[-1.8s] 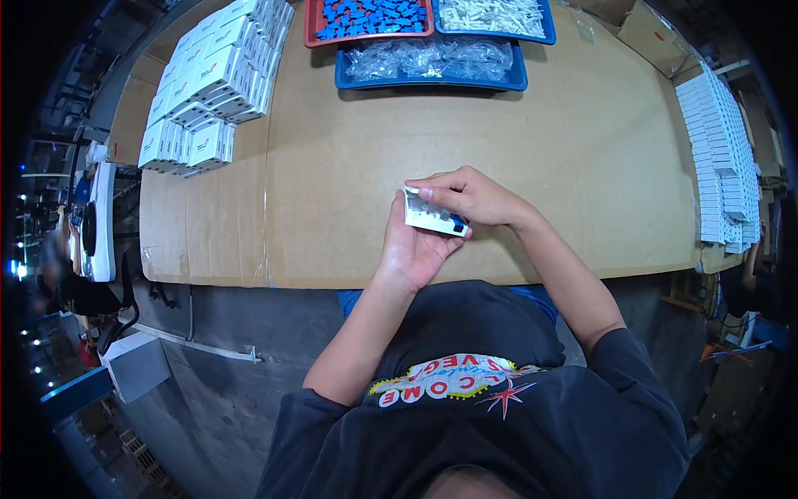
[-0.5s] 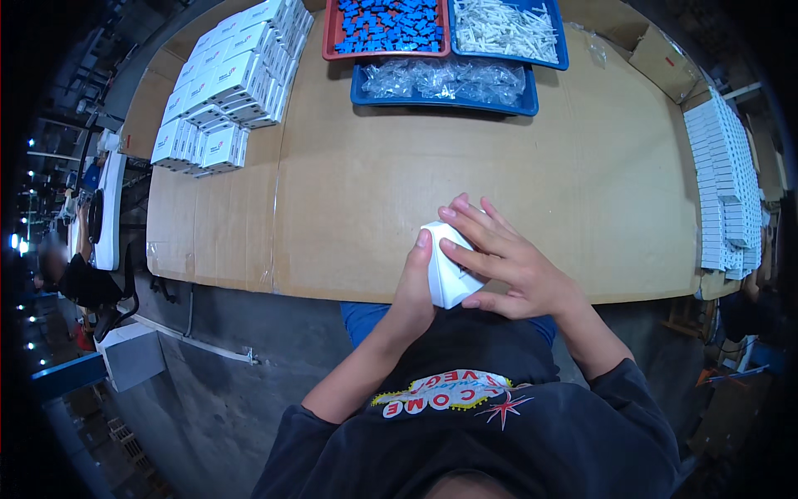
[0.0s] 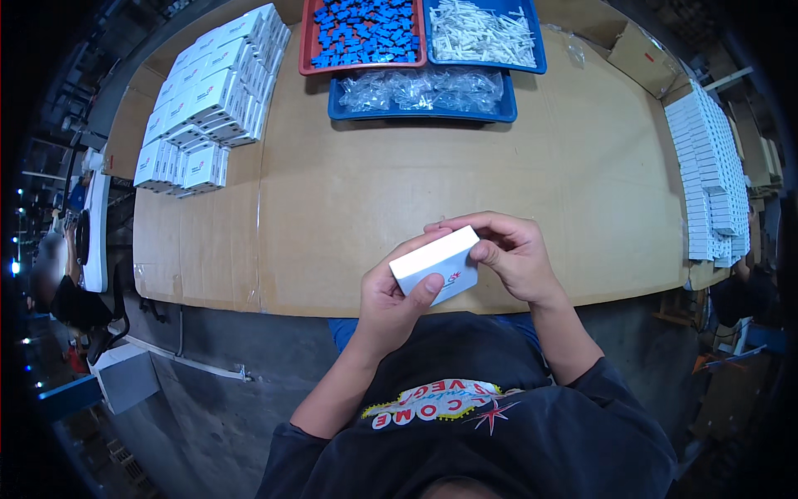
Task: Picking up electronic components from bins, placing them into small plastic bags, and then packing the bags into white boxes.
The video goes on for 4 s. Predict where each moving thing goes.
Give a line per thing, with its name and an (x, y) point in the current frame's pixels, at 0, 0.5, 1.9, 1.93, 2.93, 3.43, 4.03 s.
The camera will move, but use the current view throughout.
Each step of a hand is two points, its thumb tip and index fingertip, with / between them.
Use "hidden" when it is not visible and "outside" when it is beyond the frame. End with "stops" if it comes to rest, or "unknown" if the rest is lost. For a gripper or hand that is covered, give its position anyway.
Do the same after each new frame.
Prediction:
white plastic terminal box with logo: (436, 264) (434, 261) (437, 241) (439, 243) (439, 246) (439, 248) (439, 259)
left hand: (435, 271)/(437, 228) (445, 277)/(442, 233) (428, 247)/(420, 221) (430, 249)/(423, 224) (432, 266)/(425, 233) (433, 266)/(426, 233) (435, 277)/(428, 245)
right hand: (467, 246)/(449, 219) (462, 269)/(451, 240) (454, 248)/(458, 221) (453, 250)/(456, 222) (447, 262)/(449, 233) (447, 258)/(451, 234) (449, 277)/(446, 240)

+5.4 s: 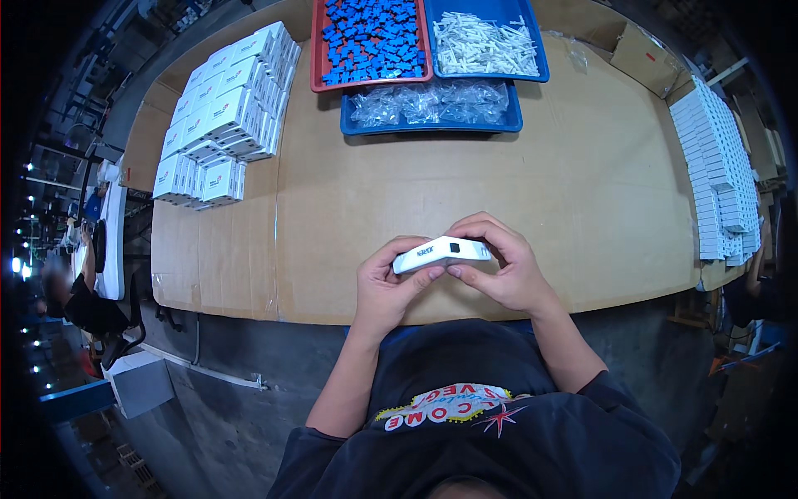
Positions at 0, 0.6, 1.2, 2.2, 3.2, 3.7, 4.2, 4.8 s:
white plastic terminal box with logo: (443, 253) (450, 241) (442, 231) (459, 227) (456, 227) (449, 230) (437, 213) (443, 204)
left hand: (435, 268)/(426, 241) (438, 264)/(425, 229) (437, 243)/(416, 212) (442, 252)/(425, 218) (442, 247)/(432, 225) (432, 235)/(428, 217) (430, 215)/(421, 211) (426, 213)/(443, 210)
right hand: (454, 269)/(455, 243) (461, 261)/(465, 223) (454, 245)/(457, 225) (461, 248)/(467, 212) (474, 236)/(477, 210) (472, 220)/(453, 212) (468, 223)/(462, 207) (455, 248)/(460, 201)

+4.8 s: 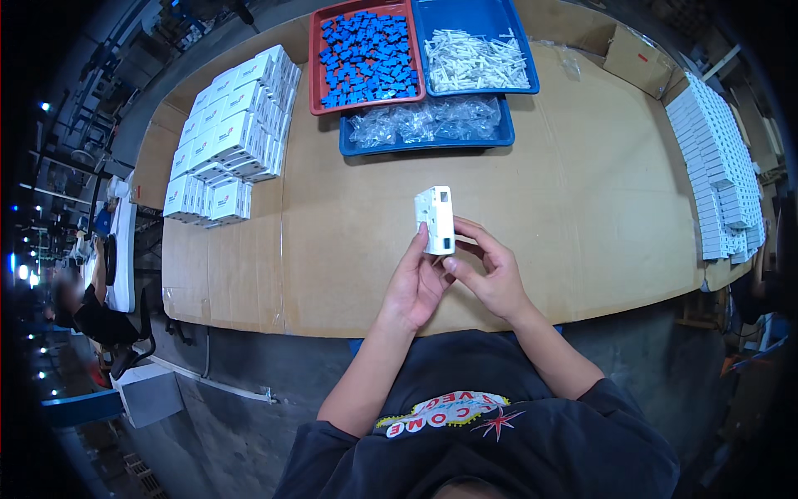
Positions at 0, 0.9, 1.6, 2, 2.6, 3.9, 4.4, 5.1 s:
white plastic terminal box with logo: (435, 221) (630, 194) (725, 189) (720, 193) (711, 194) hidden hidden hidden
white plastic terminal box with logo: hidden hidden hidden hidden hidden (189, 83) (220, 79) (198, 63)
left hand: (420, 230)/(436, 226) (467, 272)/(463, 245) (447, 260)/(449, 252) (447, 263)/(449, 256) (460, 261)/(462, 253) (324, 253)/(305, 245) (325, 257)/(306, 247) (321, 252)/(305, 244)
right hand: (447, 263)/(450, 218) (610, 203)/(641, 186) (713, 178)/(734, 197) (707, 178)/(718, 192) (701, 188)/(716, 190) (270, 53)/(269, 46) (224, 80)/(237, 67) (212, 62)/(214, 47)

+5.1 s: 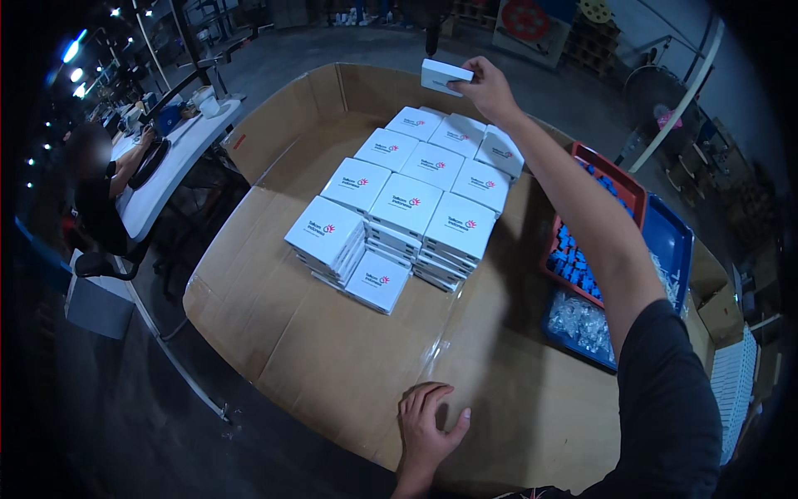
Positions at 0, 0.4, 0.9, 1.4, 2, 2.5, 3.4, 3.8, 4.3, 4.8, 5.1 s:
white plastic terminal box with logo: (445, 77) (568, 319) (593, 459) (602, 493) (601, 498) (603, 491) outside (577, 486) (570, 477) (569, 474) (578, 468)
left hand: (466, 409)/(450, 390) (448, 400)/(440, 389) (574, 441)/(568, 441) (592, 473)/(593, 452) (594, 474)/(592, 460) (598, 475)/(595, 461) outside/(573, 459) (571, 484)/(573, 447) (567, 477)/(568, 443) (565, 478)/(566, 442) (579, 488)/(565, 430)
right hand: (448, 87)/(459, 72) (571, 309)/(579, 285) (603, 435)/(600, 416) outside/(608, 467) outside/(605, 470) outside/(607, 468) outside/(578, 489) outside/(575, 476) (557, 488)/(574, 467) (557, 489)/(571, 466) (582, 468)/(568, 447)

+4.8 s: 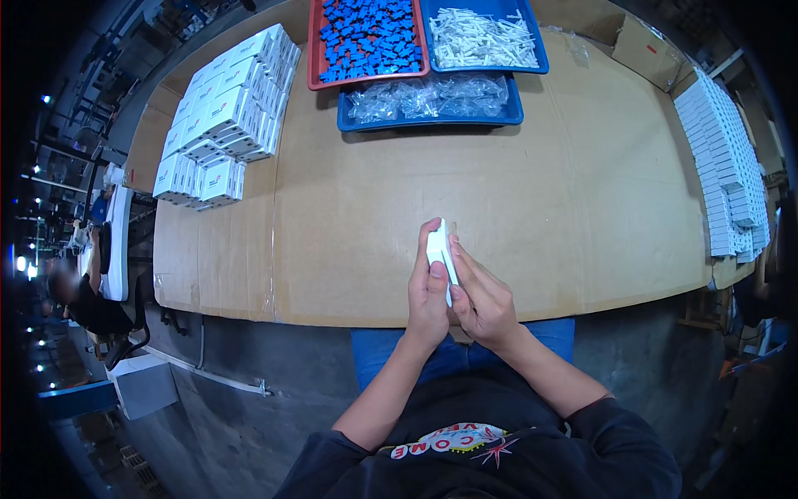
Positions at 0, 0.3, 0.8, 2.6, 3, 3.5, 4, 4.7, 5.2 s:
white plastic terminal box with logo: (441, 256) (443, 243) (434, 262) (456, 257) (473, 269) (477, 253) (442, 251) (442, 251) (435, 252)
left hand: (432, 262)/(436, 223) (447, 267)/(408, 205) (443, 299)/(424, 219) (432, 247)/(454, 232) (457, 260)/(483, 252) (495, 285)/(443, 219) (445, 249)/(445, 230) (444, 251)/(437, 229) (435, 251)/(438, 231)
right hand: (451, 285)/(454, 248) (467, 246)/(449, 230) (435, 272)/(436, 239) (453, 300)/(463, 231) (473, 317)/(476, 235) (526, 269)/(475, 219) (464, 283)/(459, 247) stops

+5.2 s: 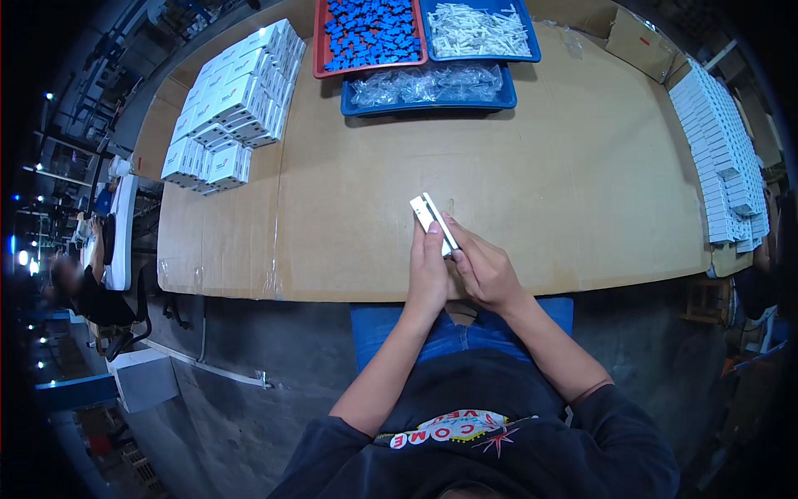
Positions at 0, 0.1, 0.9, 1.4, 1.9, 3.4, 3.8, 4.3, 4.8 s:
white plastic terminal box with logo: (433, 225) (430, 221) (440, 224) (441, 233) (431, 233) (432, 235) (457, 254) (451, 256) (433, 228)
left hand: (433, 224)/(436, 207) (431, 222)/(426, 196) (444, 228)/(422, 193) (439, 239)/(420, 200) (436, 243)/(409, 196) (438, 259)/(410, 197) (422, 224)/(462, 224) (424, 228)/(460, 228) (424, 221)/(430, 207)
right hand: (458, 252)/(450, 219) (462, 245)/(452, 213) (446, 257)/(449, 218) (459, 251)/(453, 221) (464, 240)/(447, 220) (461, 238)/(443, 221) (449, 285)/(448, 222) (447, 287)/(445, 226) (464, 250)/(455, 211)

